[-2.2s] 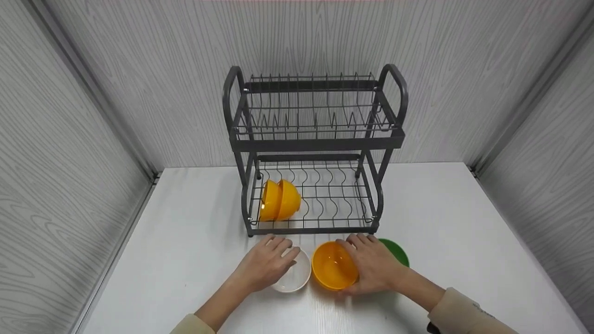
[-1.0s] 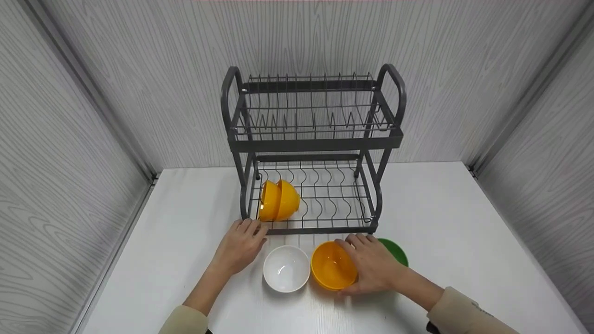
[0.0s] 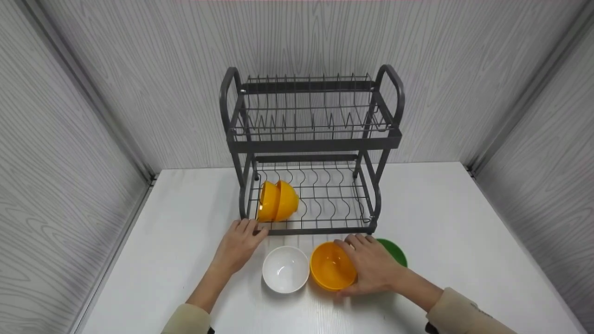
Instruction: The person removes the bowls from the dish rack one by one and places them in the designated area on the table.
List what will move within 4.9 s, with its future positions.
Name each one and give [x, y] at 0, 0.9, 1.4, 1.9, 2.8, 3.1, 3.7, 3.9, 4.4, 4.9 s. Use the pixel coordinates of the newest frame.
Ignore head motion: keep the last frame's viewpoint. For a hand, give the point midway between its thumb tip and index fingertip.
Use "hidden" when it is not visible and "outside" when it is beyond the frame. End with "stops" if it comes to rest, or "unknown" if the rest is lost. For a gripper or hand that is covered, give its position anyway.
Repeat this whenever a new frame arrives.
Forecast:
right hand: [331, 261] [325, 243] [316, 230] [306, 217] [295, 201] [291, 197] [281, 193] [280, 194] stops

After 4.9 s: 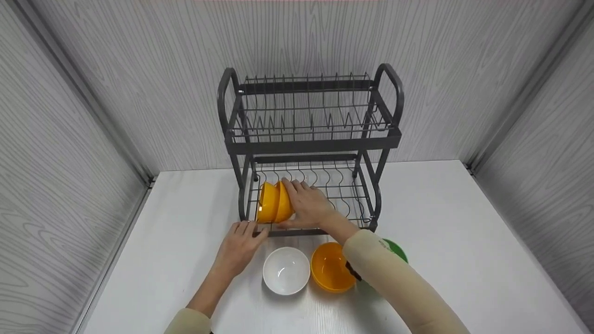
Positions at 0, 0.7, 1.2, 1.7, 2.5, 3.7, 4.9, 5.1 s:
orange bowl: [285, 201] [285, 201] [286, 201] [288, 201] [297, 201] [303, 205] [315, 218] [317, 219]
right hand: [276, 197] [274, 197] [277, 197] [279, 196] [288, 196] [295, 200] [310, 214] [313, 214]

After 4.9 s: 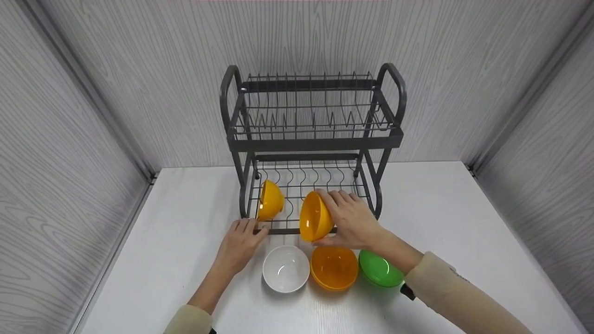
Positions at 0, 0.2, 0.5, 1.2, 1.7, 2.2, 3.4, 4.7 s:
orange bowl: [316, 216] [317, 217] [320, 219] [330, 225] [334, 229] [335, 235] [332, 243] [333, 246]
left hand: [257, 225] [257, 225] [257, 225] [262, 228] [278, 233] [298, 246] [314, 253] [314, 257]
right hand: [311, 212] [313, 212] [316, 215] [327, 220] [331, 224] [334, 229] [330, 237] [333, 241]

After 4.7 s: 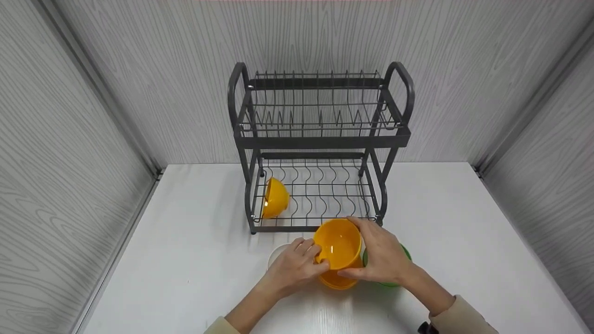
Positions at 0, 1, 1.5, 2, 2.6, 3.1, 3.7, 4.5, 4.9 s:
orange bowl: [337, 244] [339, 250] [340, 253] [340, 257] stops
left hand: [318, 255] [319, 259] [320, 262] [319, 267] [319, 268] [318, 270] [319, 271] stops
right hand: [338, 239] [335, 244] [338, 248] [337, 252] stops

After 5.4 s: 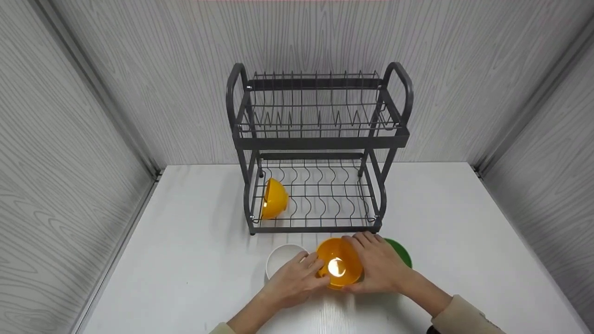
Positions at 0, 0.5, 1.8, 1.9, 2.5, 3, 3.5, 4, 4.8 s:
left hand: [322, 274] [321, 268] [278, 222] [276, 220] [267, 206] [267, 203] stops

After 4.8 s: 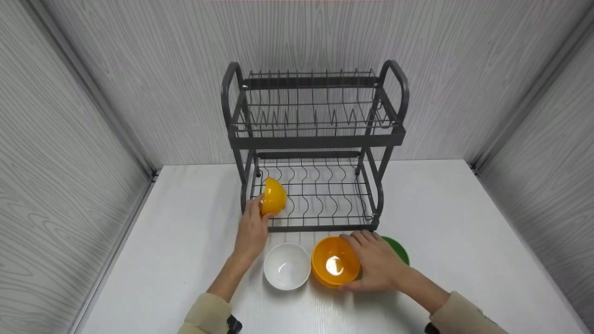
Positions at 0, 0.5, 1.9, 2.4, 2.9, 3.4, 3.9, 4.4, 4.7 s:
orange bowl: [273, 197] [279, 196] [290, 203] [295, 210] [304, 220] [312, 226] [320, 232] [325, 238] [327, 239]
left hand: [265, 199] [270, 200] [284, 214] [287, 221] [297, 232] [305, 241] [311, 248] [319, 253] [320, 256]

